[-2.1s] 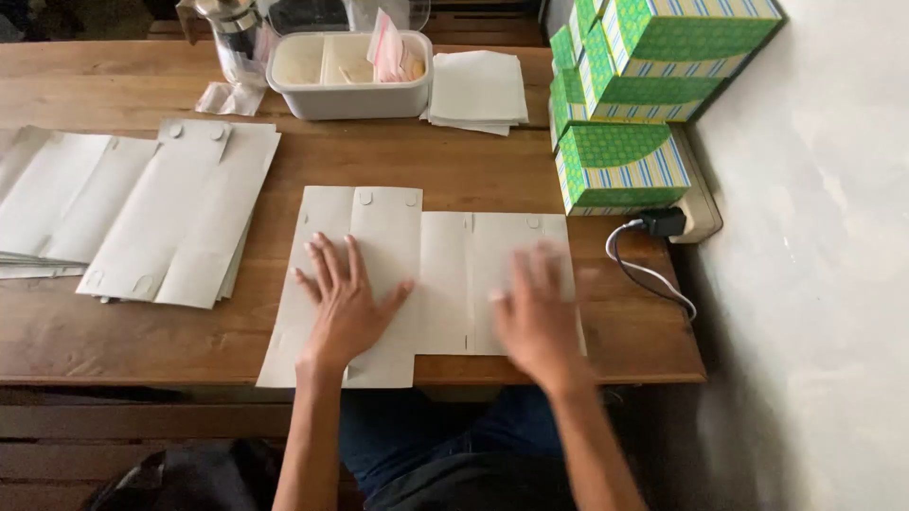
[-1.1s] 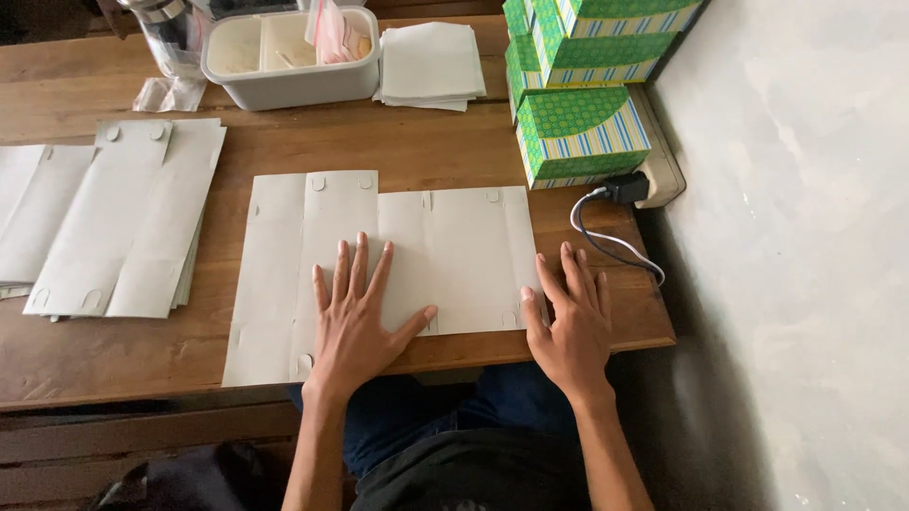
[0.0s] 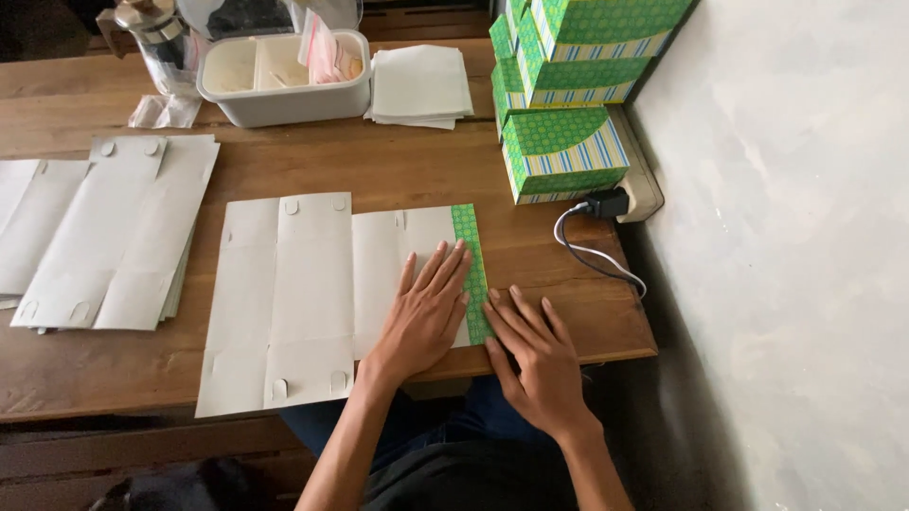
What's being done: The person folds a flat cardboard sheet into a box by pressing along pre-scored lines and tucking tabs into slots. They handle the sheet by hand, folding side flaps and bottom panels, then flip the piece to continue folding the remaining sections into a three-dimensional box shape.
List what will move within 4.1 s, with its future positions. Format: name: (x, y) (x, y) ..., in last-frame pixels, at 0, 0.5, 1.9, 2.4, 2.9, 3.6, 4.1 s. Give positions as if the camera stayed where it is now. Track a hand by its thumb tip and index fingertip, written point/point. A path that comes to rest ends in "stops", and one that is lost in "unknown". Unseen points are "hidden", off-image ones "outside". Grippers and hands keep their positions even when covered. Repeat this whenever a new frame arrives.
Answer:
right hand: (486, 343)/(482, 303) (476, 320)/(477, 276) (480, 349)/(482, 295) (485, 353)/(484, 305) (475, 286)/(472, 252) (470, 281)/(468, 244) (480, 354)/(480, 305)

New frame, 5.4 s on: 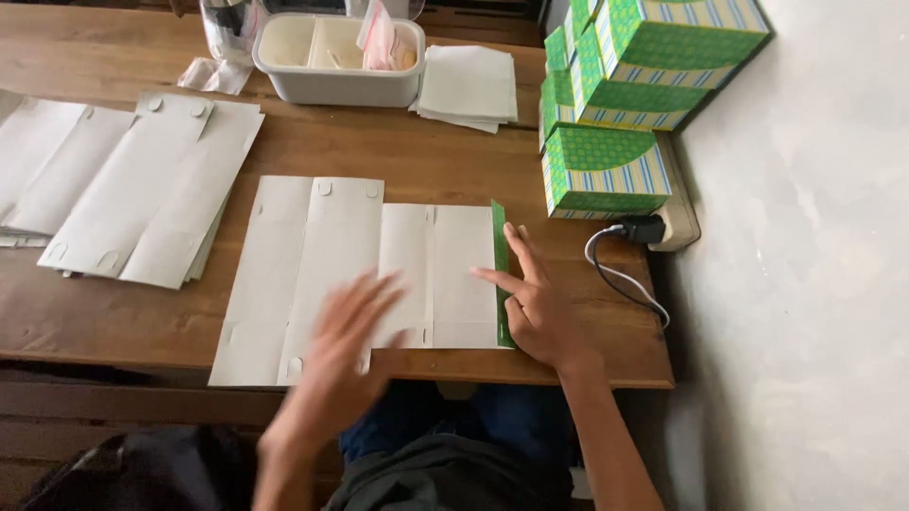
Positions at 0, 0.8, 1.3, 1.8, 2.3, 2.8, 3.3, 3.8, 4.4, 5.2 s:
green and white cardboard box blank: (384, 274) (371, 280) (351, 299) (352, 297) (389, 293) (394, 279) stops
left hand: (405, 340)/(406, 288) (214, 397)/(231, 355) (150, 370)/(147, 367) (66, 309)/(44, 323) (303, 225)/(274, 175) (507, 336)/(508, 283) (488, 318)/(504, 266) (493, 320)/(500, 274) (489, 321)/(496, 273) (510, 340)/(496, 272)
right hand: (519, 297)/(471, 273) (522, 286)/(493, 272) (520, 283)/(507, 278) (543, 278)/(542, 276) (531, 266)/(536, 264) (541, 257)/(533, 258) (496, 319)/(497, 279) (493, 364)/(500, 316) (489, 321)/(497, 282) (485, 253)/(492, 226)

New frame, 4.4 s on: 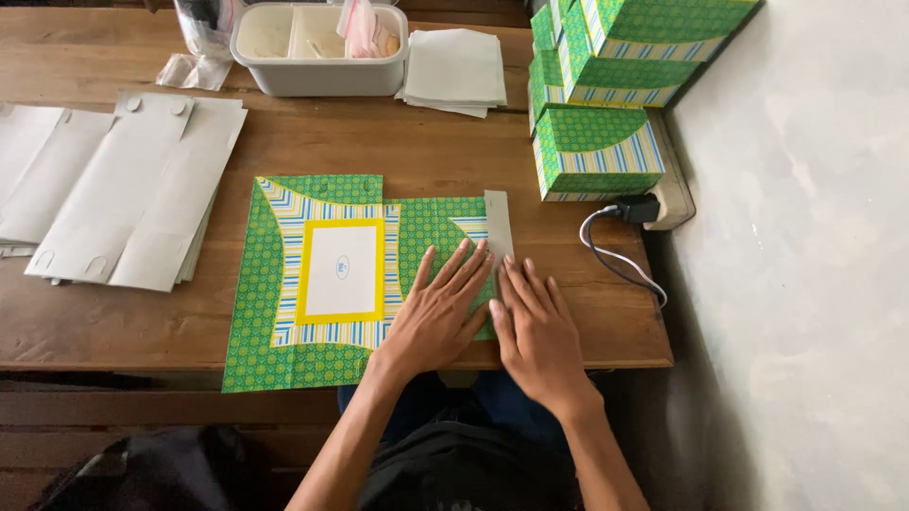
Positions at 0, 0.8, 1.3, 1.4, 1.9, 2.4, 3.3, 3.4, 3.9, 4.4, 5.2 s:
left hand: (489, 308)/(495, 260) (511, 326)/(495, 258) (501, 328)/(493, 261) (502, 327)/(492, 260) (504, 321)/(493, 255) (509, 331)/(495, 258) (506, 330)/(493, 261) (510, 323)/(494, 253) (511, 336)/(495, 259) (516, 334)/(494, 256) (461, 285)/(452, 238)
right hand: (489, 307)/(496, 269) (483, 240)/(489, 211) (497, 304)/(494, 268) (498, 321)/(495, 284) (502, 331)/(500, 288) (496, 272)/(494, 242) (506, 325)/(496, 289) (512, 337)/(501, 299) (507, 314)/(497, 282) (499, 254)/(492, 225) (534, 292)/(520, 280)

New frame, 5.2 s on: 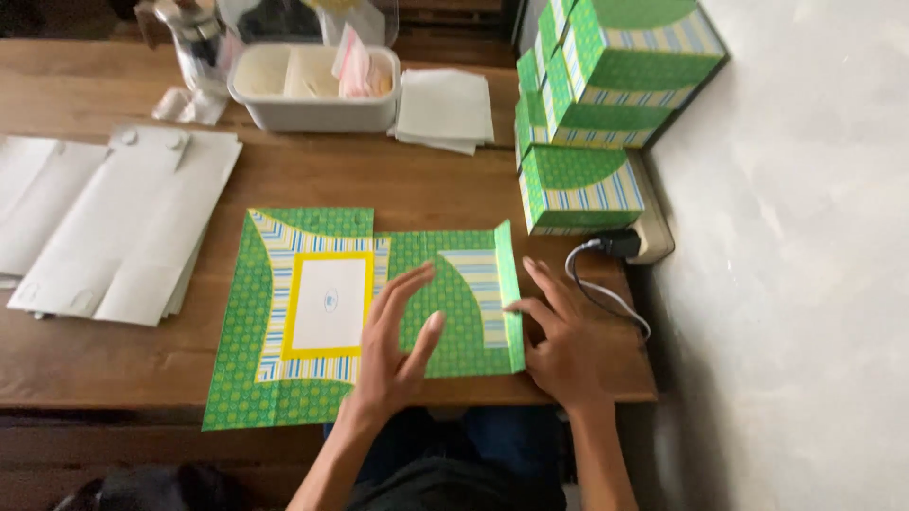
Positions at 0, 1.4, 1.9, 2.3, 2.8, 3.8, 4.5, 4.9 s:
green and white cardboard box blank: (376, 301) (331, 268) (429, 231) (422, 235) (419, 232) (423, 233) (416, 233) (414, 234)
left hand: (445, 323)/(436, 275) (400, 300)/(402, 283) (495, 292)/(476, 268) (450, 387)/(451, 330) (459, 387)/(446, 319) (456, 375)/(469, 342) (457, 370)/(450, 313) (457, 371)/(452, 315)
right hand: (518, 326)/(505, 315) (450, 361)/(452, 345) (443, 359)/(429, 376) (475, 371)/(465, 362) (479, 374)/(471, 361) (473, 416)/(468, 378) (461, 405)/(470, 354) (467, 406)/(469, 358)

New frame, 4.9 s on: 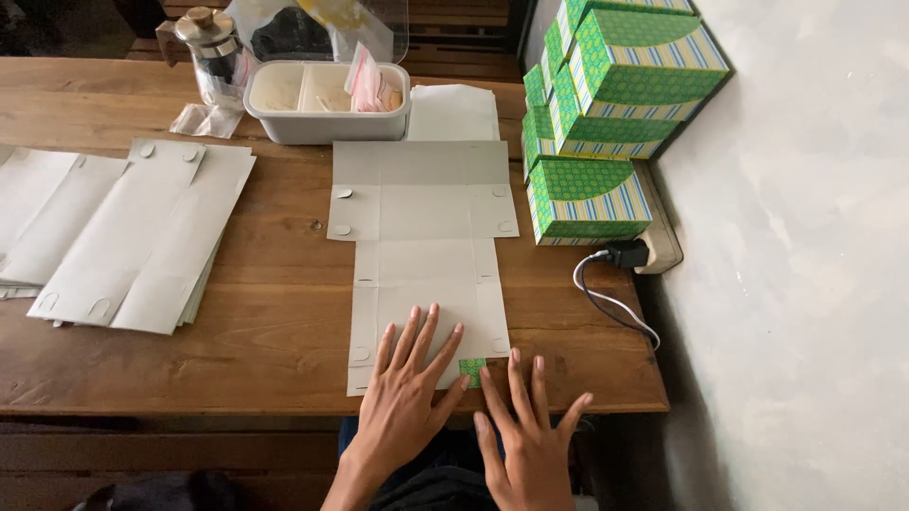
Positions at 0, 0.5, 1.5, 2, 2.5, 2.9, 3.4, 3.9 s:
left hand: (468, 380)/(463, 324) (466, 381)/(461, 325) (386, 402)/(337, 366) (389, 402)/(382, 372) (374, 397)/(380, 384) (382, 388)/(383, 328) (382, 391)/(387, 321) (374, 366)/(386, 327)
right hand: (478, 415)/(478, 367) (474, 401)/(475, 354) (427, 385)/(437, 333) (426, 385)/(433, 335) (388, 403)/(380, 356) stops

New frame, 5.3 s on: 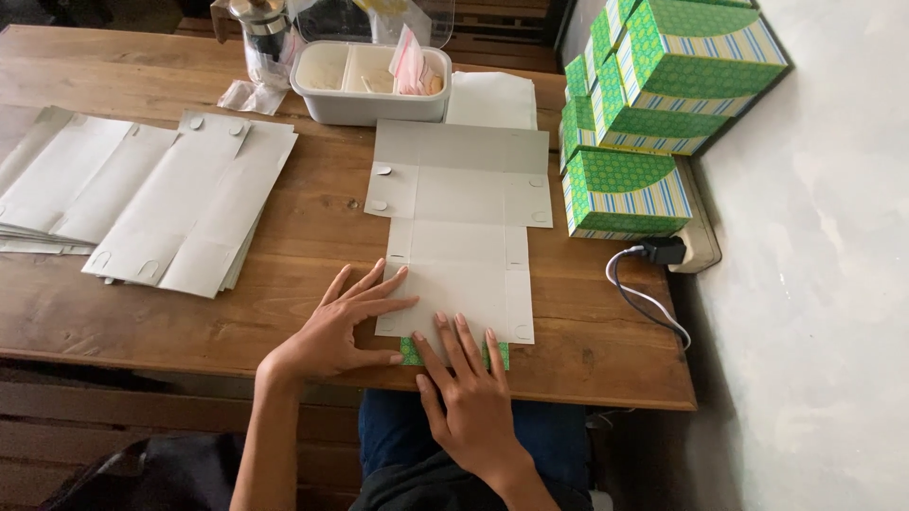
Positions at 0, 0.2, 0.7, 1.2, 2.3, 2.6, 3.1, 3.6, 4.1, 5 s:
left hand: (405, 361)/(421, 302) (405, 370)/(421, 303) (404, 345)/(422, 302) (405, 348)/(421, 305) (406, 368)/(419, 321) (390, 367)/(402, 348) (406, 343)/(386, 343) (405, 333)/(381, 331) (428, 335)/(402, 324) (438, 345)/(429, 321)
right hand: (418, 377)/(412, 334) (419, 378)/(413, 334) (419, 378)/(413, 334) (417, 377)/(413, 333) (431, 385)/(428, 331) (513, 367)/(466, 357) (536, 342)/(516, 335) (515, 339)/(515, 324) (491, 341)/(505, 318) (495, 341)/(514, 303)

